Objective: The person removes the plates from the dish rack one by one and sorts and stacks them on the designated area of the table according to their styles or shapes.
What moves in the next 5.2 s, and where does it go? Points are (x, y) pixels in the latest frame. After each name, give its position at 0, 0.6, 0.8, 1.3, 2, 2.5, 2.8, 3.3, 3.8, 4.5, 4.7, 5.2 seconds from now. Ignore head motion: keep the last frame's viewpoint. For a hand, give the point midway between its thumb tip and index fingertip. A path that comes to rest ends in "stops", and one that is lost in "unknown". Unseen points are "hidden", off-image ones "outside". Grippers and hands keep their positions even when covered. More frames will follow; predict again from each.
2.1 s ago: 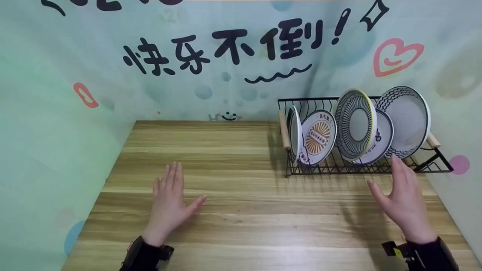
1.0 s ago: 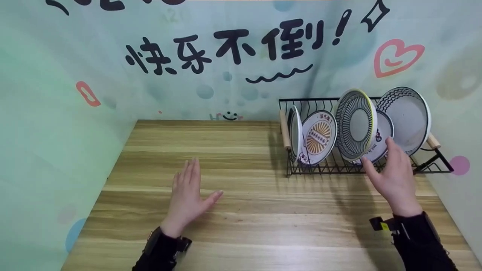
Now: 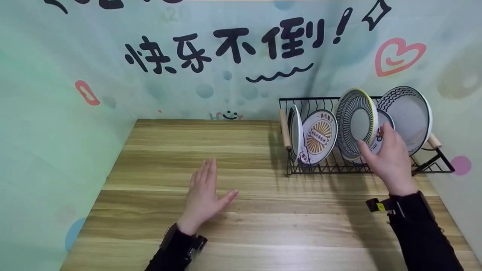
yellow-rimmed plate with blue stripes: (357, 124) (357, 124) (357, 124) (355, 124) (356, 123) (361, 126) (365, 125) (381, 119) (385, 122) (353, 142) (344, 147) (322, 157)
left hand: (224, 169) (234, 168) (237, 169) unknown
right hand: (367, 131) (365, 118) (366, 118) (369, 122) (375, 122) (385, 124) (391, 123) (415, 119) (424, 126) (392, 142) (383, 145) (359, 151)

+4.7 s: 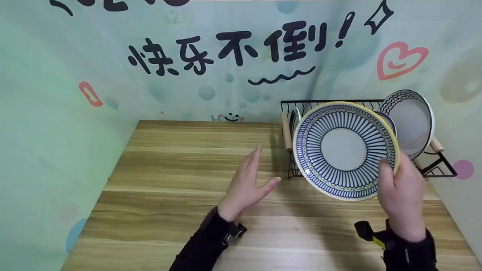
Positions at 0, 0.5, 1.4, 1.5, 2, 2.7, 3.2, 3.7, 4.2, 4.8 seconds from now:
yellow-rimmed plate with blue stripes: (346, 151) (323, 160) (307, 169) (306, 169) (304, 170) (293, 171) (286, 173) (277, 175) (260, 171) (243, 170)
left hand: (268, 155) (271, 155) (269, 160) (269, 161) (266, 161) (256, 163) (248, 165) (240, 165) (225, 163) (208, 165)
right hand: (385, 149) (361, 154) (341, 157) (340, 157) (337, 157) (325, 157) (316, 160) (317, 157) (325, 156) (331, 157)

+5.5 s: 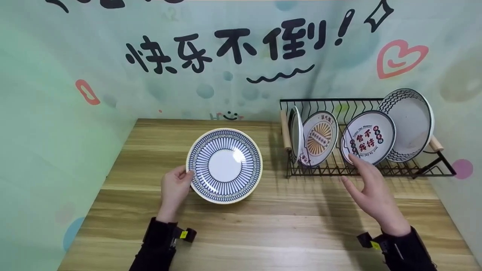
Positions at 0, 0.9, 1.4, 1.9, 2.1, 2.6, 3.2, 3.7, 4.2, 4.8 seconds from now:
yellow-rimmed plate with blue stripes: (224, 166) (200, 157) (186, 154) (180, 153) (178, 153) (175, 154) stops
left hand: (192, 164) (172, 161) (161, 162) (156, 163) (154, 162) (149, 163) (151, 165) (147, 165) (143, 162) (146, 155)
right hand: (345, 161) (367, 158) (375, 154) (381, 151) (384, 151) (390, 147) (392, 144) (391, 141) (393, 136) (402, 130)

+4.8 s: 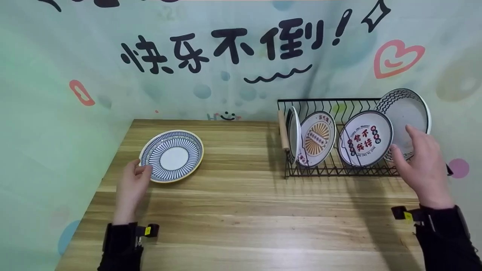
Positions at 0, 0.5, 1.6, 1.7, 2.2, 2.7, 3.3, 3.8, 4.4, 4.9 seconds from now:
left hand: (142, 157) (148, 155) (172, 157) (173, 158) (182, 161) (191, 162) (198, 164) (206, 165) (212, 165) (220, 164)
right hand: (399, 130) (409, 126) (421, 125) (422, 125) (421, 127) (419, 132) (418, 130) (418, 134) (418, 140) (419, 140)

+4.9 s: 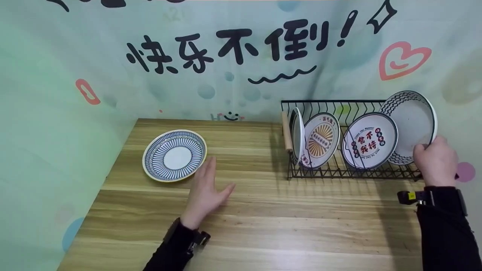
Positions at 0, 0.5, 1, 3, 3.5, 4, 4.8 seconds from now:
white plate with black wavy border: (409, 127) (409, 128) (412, 129) hidden hidden (411, 125) (372, 134)
left hand: (223, 164) (229, 163) (232, 162) (248, 159) (253, 156) (255, 155) (260, 154)

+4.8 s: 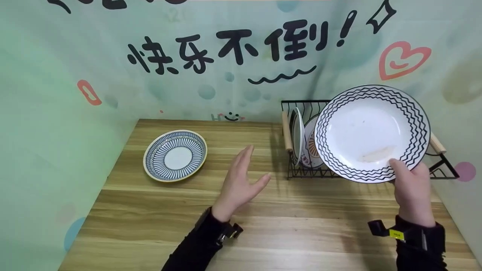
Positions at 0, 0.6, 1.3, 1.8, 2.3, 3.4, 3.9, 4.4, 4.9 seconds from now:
white plate with black wavy border: (372, 134) (346, 141) (318, 151) (308, 157) (304, 159) (296, 161) (289, 163) (279, 160) (269, 159)
left hand: (260, 154) (265, 152) (266, 152) (270, 155) (267, 162) (259, 166) (252, 165) (244, 163) (234, 163)
right hand: (390, 145) (367, 151) (341, 156) (333, 159) (330, 160) (321, 162) (314, 162) (322, 160) (325, 158)

